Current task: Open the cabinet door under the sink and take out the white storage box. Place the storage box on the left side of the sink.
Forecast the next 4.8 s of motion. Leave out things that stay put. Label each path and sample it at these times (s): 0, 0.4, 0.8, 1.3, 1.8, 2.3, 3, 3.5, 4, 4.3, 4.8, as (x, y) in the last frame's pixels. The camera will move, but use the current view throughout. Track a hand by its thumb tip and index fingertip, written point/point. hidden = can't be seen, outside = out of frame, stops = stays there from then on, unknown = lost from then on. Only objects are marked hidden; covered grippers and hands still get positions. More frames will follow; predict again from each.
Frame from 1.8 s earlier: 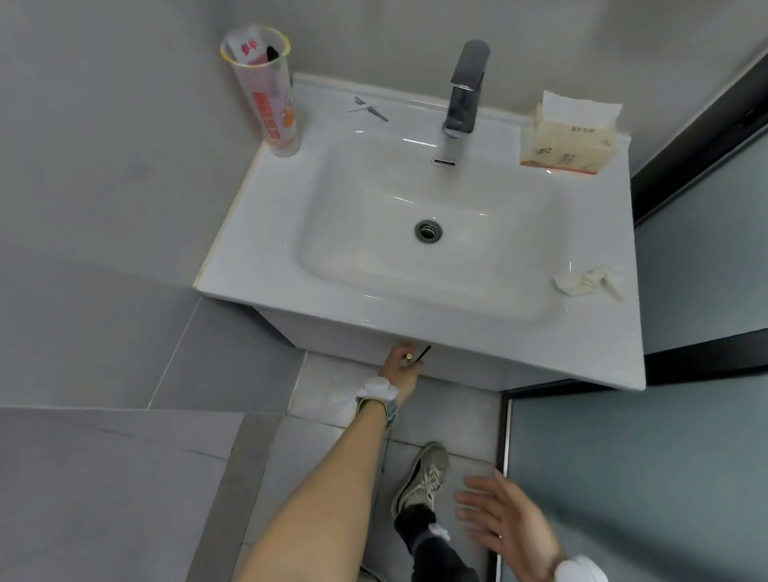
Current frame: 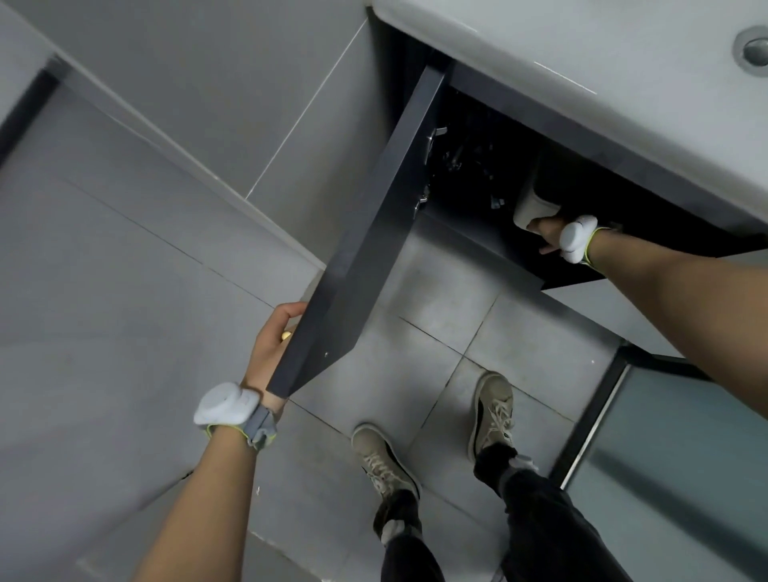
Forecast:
grey cabinet door with gold knob: hidden (372, 238) (396, 244) (422, 255) (423, 287) (423, 287) (423, 287) (423, 287) (423, 287) (423, 287) (418, 263)
white storage box: hidden (544, 203) (545, 220) (563, 312) (605, 403) (661, 483) outside outside outside outside outside

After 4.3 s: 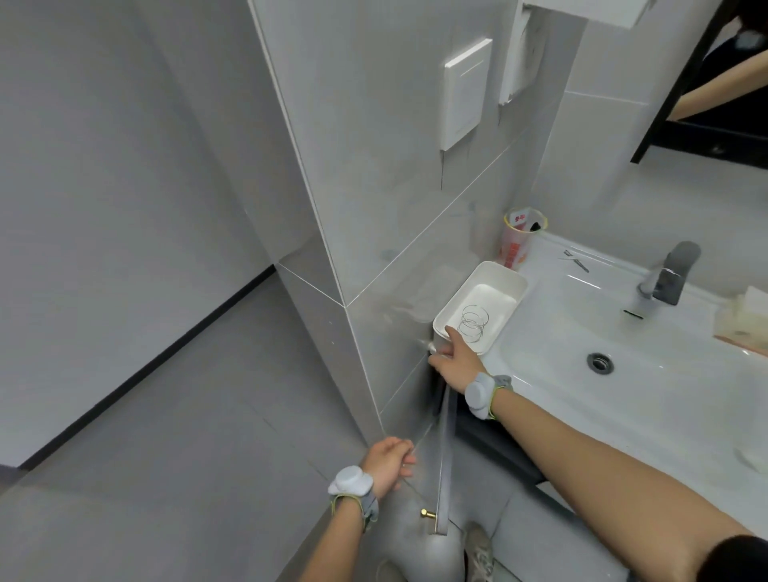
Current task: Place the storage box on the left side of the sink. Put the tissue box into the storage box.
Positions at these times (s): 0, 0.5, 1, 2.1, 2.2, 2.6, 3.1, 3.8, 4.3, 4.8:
grey cabinet door with gold knob: (446, 458) (444, 446) (458, 451) (508, 427) stops
yellow tissue pack: (744, 323) (744, 323) (744, 323) (744, 323) (744, 323) (744, 323) (744, 323) (744, 323) (762, 334) (761, 336)
left hand: (409, 442)/(412, 450) (427, 486)/(430, 491) (471, 472)/(472, 497) (581, 433)/(587, 453) (585, 419)/(590, 439) (544, 343)/(528, 332) (542, 330)/(525, 318) (620, 317)/(618, 323) (608, 322)/(606, 329) (601, 340)/(600, 347)
right hand: (431, 359)/(445, 328) (499, 484)/(504, 468) (580, 524)/(575, 511) (692, 470)/(678, 468) (685, 460)/(672, 458) (663, 421)/(650, 421) (654, 396)/(642, 395) outside outside outside

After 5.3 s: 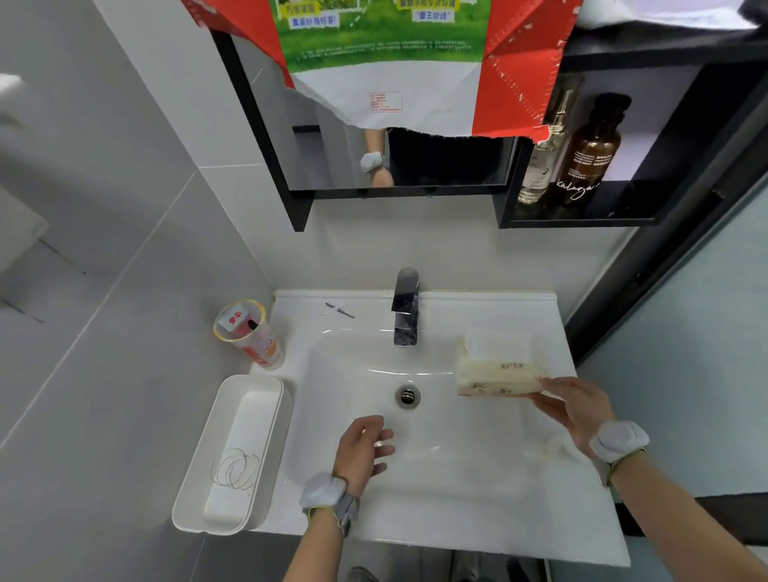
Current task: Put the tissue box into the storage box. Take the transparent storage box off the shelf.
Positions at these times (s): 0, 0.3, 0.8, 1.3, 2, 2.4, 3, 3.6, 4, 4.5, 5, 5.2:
yellow tissue pack: (499, 372) (434, 428) (288, 439) (210, 466) (201, 473) (213, 479) (202, 475) (189, 465) (203, 447) stops
left hand: (380, 425)/(388, 423) (385, 433)/(388, 424) (245, 473)/(244, 460) (162, 526)/(177, 513) (157, 534)/(171, 531) (176, 530)/(183, 538) (204, 497)/(208, 507) (233, 463)/(240, 468) (256, 438)/(264, 443) (293, 382)/(298, 386) (340, 277)/(347, 281) (359, 227)/(366, 238)
right hand: (540, 382)/(546, 384) (484, 432)/(486, 435) (332, 429)/(341, 431) (256, 423)/(262, 423) (235, 419)/(237, 416) (249, 429)/(251, 427) (244, 451)/(247, 434) (255, 437)/(252, 405) (286, 411)/(286, 382) (352, 343)/(351, 328) (489, 167)/(485, 159) (591, 41)/(583, 31)

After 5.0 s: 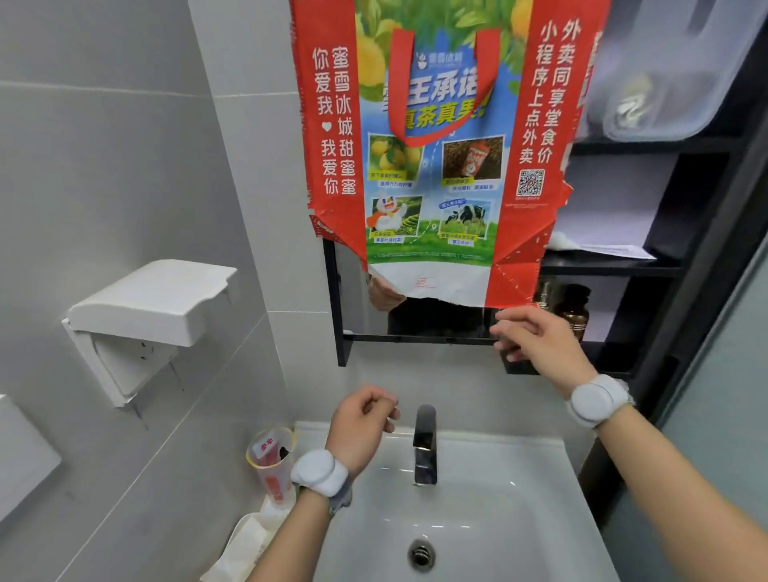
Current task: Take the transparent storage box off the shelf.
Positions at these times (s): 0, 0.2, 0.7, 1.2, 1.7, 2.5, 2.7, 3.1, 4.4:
yellow tissue pack: (240, 558) (240, 558) (240, 558) (240, 558) (240, 558) (240, 558) (240, 558) (240, 558) (225, 575)
transparent slotted storage box lid: (670, 66) (670, 66) (670, 66) outside outside (404, 408) (378, 459) (345, 529) (343, 531)
left hand: (388, 404)/(395, 408) (409, 364)/(415, 373) (455, 319)/(461, 329) (459, 325)/(467, 335) (467, 332)/(475, 341) (341, 388)/(370, 395) (287, 429)/(336, 449) (290, 521)/(310, 528) (250, 570)/outside
right hand: (501, 328)/(497, 322) (556, 264)/(551, 258) (707, 107)/(744, 75) (730, 99)/(718, 118) (758, 110)/(746, 124) (454, 383)/(457, 386) (424, 429)/(427, 434) (380, 504)/(375, 493) (355, 523)/(362, 500)

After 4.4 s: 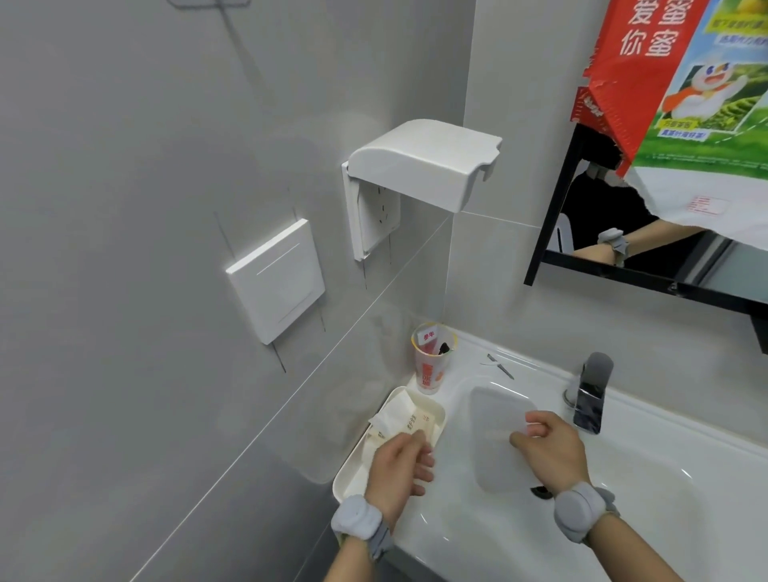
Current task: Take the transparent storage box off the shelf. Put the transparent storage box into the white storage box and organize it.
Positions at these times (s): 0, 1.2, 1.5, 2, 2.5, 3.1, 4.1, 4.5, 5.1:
yellow tissue pack: (396, 427) (392, 449) (382, 464) (371, 470) (367, 472) (369, 471) (369, 476) (371, 469) (373, 463)
transparent slotted storage box lid: (504, 438) (472, 453) (433, 417) (380, 447) (386, 451) (381, 459) stops
left hand: (421, 433)/(430, 455) (372, 472)/(373, 483) (363, 494)/(366, 513) (352, 508)/(359, 523) (351, 505)/(355, 523) (352, 504)/(355, 521) (352, 491)/(347, 485) (355, 494)/(347, 479) (350, 494)/(348, 486)
right hand: (512, 436)/(521, 419) (483, 443)/(487, 420) (447, 407)/(441, 382) (402, 421)/(396, 393) (403, 423)/(394, 397) (399, 432)/(392, 412) (387, 453)/(387, 429) (369, 490)/(366, 477) (360, 491)/(360, 481)

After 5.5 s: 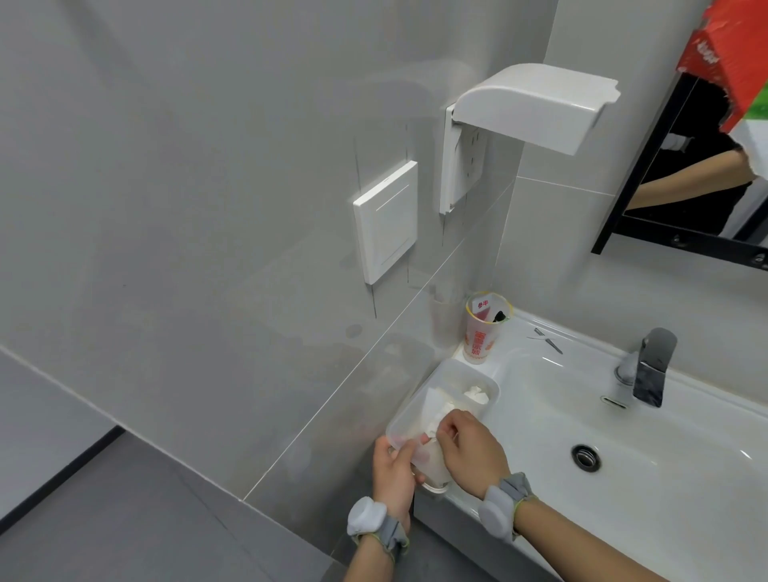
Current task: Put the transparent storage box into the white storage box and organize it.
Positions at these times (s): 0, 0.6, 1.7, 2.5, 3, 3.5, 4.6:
white storage box: (440, 438) (440, 438) (440, 438) (440, 438) (440, 438) (440, 438) (489, 401)
yellow tissue pack: (434, 418) (430, 419) (428, 427) (439, 434) stops
transparent slotted storage box lid: (442, 413) (443, 412) (442, 413) (441, 426) (440, 425) (447, 420) (460, 408)
left hand: (414, 444)/(410, 438) (415, 447)/(411, 436) (417, 453)/(411, 450) (415, 459)/(405, 476) (411, 473)/(406, 481) (416, 466)/(409, 477) (456, 437)/(430, 420)
right hand: (441, 428)/(442, 439) (432, 432)/(439, 436) (433, 426)/(439, 417) (465, 411)/(476, 414) (483, 398)/(480, 402) (487, 391)/(492, 371) (473, 404)/(465, 360)

